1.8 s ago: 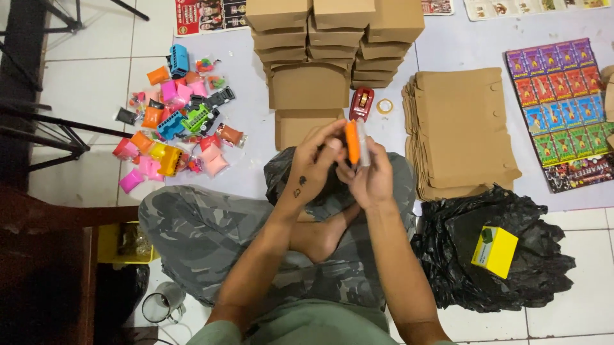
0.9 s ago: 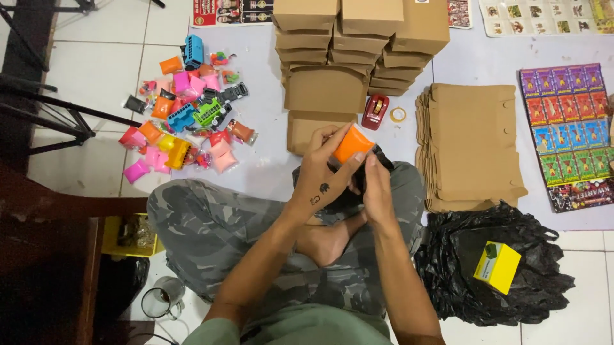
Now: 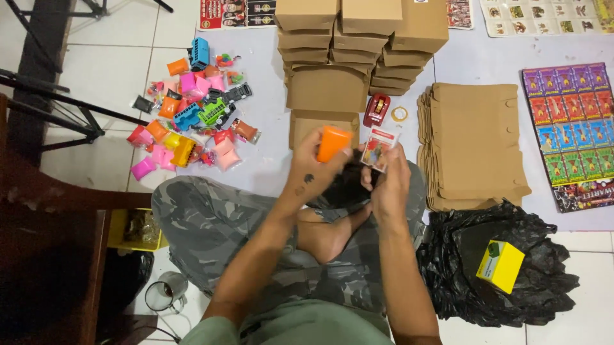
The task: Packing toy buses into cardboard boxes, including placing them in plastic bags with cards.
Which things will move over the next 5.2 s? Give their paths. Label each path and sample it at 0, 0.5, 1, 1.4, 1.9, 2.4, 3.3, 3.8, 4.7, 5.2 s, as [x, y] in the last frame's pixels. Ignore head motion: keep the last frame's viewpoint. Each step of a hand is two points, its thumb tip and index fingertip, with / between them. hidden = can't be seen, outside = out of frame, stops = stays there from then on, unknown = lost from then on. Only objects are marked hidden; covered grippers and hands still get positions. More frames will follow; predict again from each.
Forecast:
orange clay packet: [334, 143] [216, 122] [182, 133] stops
red and white card pack: [378, 149] [359, 151] [333, 148] [328, 152] [327, 145] [371, 162] hidden hidden hidden hidden
black plastic bag: [342, 185] [342, 185] [342, 185] [342, 185] [359, 176] [369, 164] [370, 153] [371, 155] [405, 122] [445, 109]
left hand: [346, 153]/[337, 131] [222, 125]/[224, 129] [222, 138]/[203, 144] [294, 137]/[301, 125] [331, 145]/[333, 135] [371, 165]/[366, 165] [375, 168]/[381, 160] [375, 166]/[379, 163] [313, 126]/[324, 98] [398, 173]/[412, 161]
right hand: [398, 148]/[380, 135] [355, 153]/[356, 150] [337, 151]/[335, 150] [342, 149]/[333, 143] [421, 142]/[383, 127] [458, 140]/[393, 135] [480, 158]/[417, 157] [482, 148]/[429, 146] [545, 112]/[499, 112] outside/[606, 60]

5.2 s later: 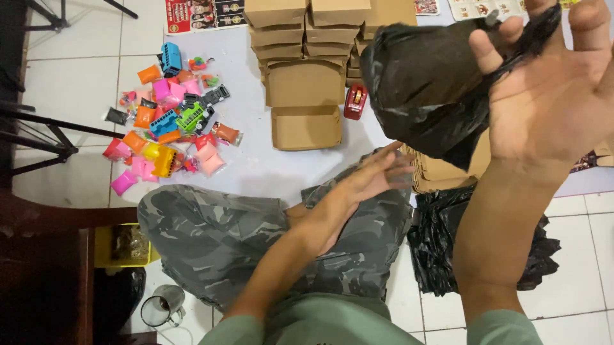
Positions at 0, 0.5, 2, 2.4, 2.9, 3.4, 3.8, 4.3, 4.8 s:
black plastic bag: [432, 88] [438, 82] [358, 171] [364, 154] [358, 162] [361, 142] [360, 143] [341, 131] [316, 113]
left hand: [389, 156]/[402, 143] [375, 125]/[381, 114] [353, 132]/[358, 117] [346, 137]/[355, 95] [348, 135]/[359, 120] [359, 127]/[363, 104] [348, 131]/[351, 116] [329, 128]/[327, 107] [303, 112]/[298, 100]
right hand: [613, 39]/[584, 20] outside [374, 140]/[369, 118] [390, 132]/[383, 118] [381, 136]/[371, 101] [370, 143]/[379, 98] [374, 139]/[367, 117] [360, 156]/[350, 123] [329, 108]/[328, 99]

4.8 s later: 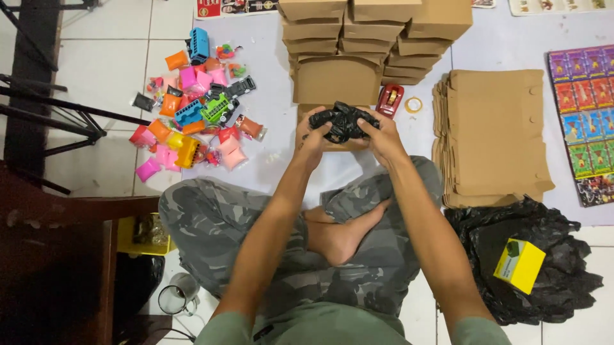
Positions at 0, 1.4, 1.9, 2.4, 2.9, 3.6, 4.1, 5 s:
black plastic bag: [342, 123] [321, 134] [326, 141] [299, 166] [301, 162] [278, 141] [271, 134] [280, 135]
brown cardboard box: [336, 103] [336, 103] [326, 116] [294, 143] [294, 138] [253, 115] [240, 106] [252, 107]
left hand: [329, 120]/[324, 107] [296, 118]/[292, 112] [289, 119]/[292, 128] [257, 146]/[259, 156] [256, 142]/[262, 148] [226, 144]/[226, 135] [220, 136]/[227, 145] [230, 135]/[238, 143]
right hand: [357, 118]/[356, 107] [323, 145]/[319, 129] [365, 132]/[375, 122] [386, 114]/[399, 113] [386, 119]/[386, 119] [386, 109]/[385, 109] [345, 101]/[346, 98] [342, 96]/[347, 98]

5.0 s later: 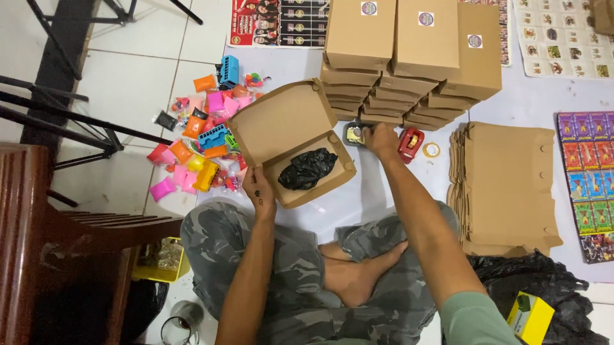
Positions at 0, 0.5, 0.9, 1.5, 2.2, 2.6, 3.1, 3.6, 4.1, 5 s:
black plastic bag: [307, 169] [307, 169] [307, 172] [332, 188] [345, 203] [323, 199] [312, 202] [360, 228] [383, 229] [381, 217]
brown cardboard box: [293, 146] [292, 146] [292, 147] [325, 144] [333, 158] [307, 155] [293, 162] [360, 191] [406, 194] [401, 187]
small round-logo sticker: hidden hidden [369, 133] [348, 196] [349, 205] [324, 200] [313, 204] [367, 240] [392, 239] [371, 230]
left hand: [258, 164]/[265, 173] [258, 164]/[263, 178] [257, 166]/[264, 168] [272, 170]/[281, 173] [277, 174]/[285, 183] [254, 174]/[258, 186] [243, 185]/[252, 183] [306, 183]/[309, 195] [334, 194]/[338, 175] [333, 202]/[335, 190]
right hand: [367, 131]/[371, 132] [368, 135]/[370, 136] [374, 127]/[375, 127] [350, 201]/[352, 202] [468, 180]/[448, 179] [433, 176]/[429, 173] [420, 150]/[419, 150] [435, 204]/[427, 164] [459, 183]/[456, 183] [455, 196]/[449, 181]

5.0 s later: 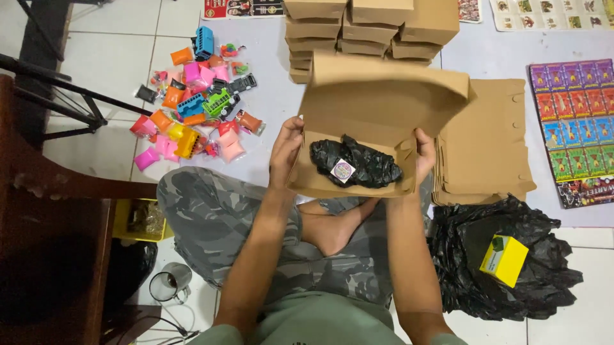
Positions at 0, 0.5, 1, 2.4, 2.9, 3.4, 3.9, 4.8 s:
brown cardboard box: [369, 129] [358, 145] [350, 147] [469, 142] [453, 156] [451, 157] [450, 156] [421, 126]
small round-logo sticker: [342, 171] [341, 157] hidden hidden hidden hidden hidden hidden
left hand: [298, 136]/[299, 125] [278, 141]/[283, 110] [263, 130]/[291, 117] [374, 107]/[372, 100] [382, 103]/[371, 105] [378, 106]/[370, 109] [369, 118]/[369, 117] [344, 131]/[347, 132]
right hand: [424, 138]/[419, 125] [424, 133]/[417, 128] [460, 144]/[416, 122] [475, 161]/[490, 154] [449, 181]/[463, 180] [448, 184]/[463, 181] [450, 184]/[464, 179] [431, 155]/[440, 150]

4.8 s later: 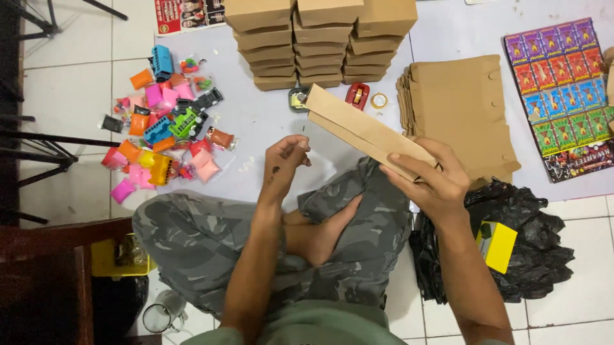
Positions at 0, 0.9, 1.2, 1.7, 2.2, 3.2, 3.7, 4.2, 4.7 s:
brown cardboard box: [372, 132] [330, 151] [333, 149] [330, 148] [316, 152] [404, 129] outside outside outside
left hand: [305, 141]/[308, 142] [315, 167]/[293, 129] [314, 167]/[288, 125] [304, 168]/[276, 122] [303, 160]/[244, 134] [354, 142]/[343, 93] outside [275, 12]/outside outside
right hand: [387, 161]/[394, 156] [355, 179]/[354, 182] [353, 181]/[351, 187] [338, 187]/[341, 193] [336, 188]/[339, 192] [425, 158]/[418, 143] outside outside outside

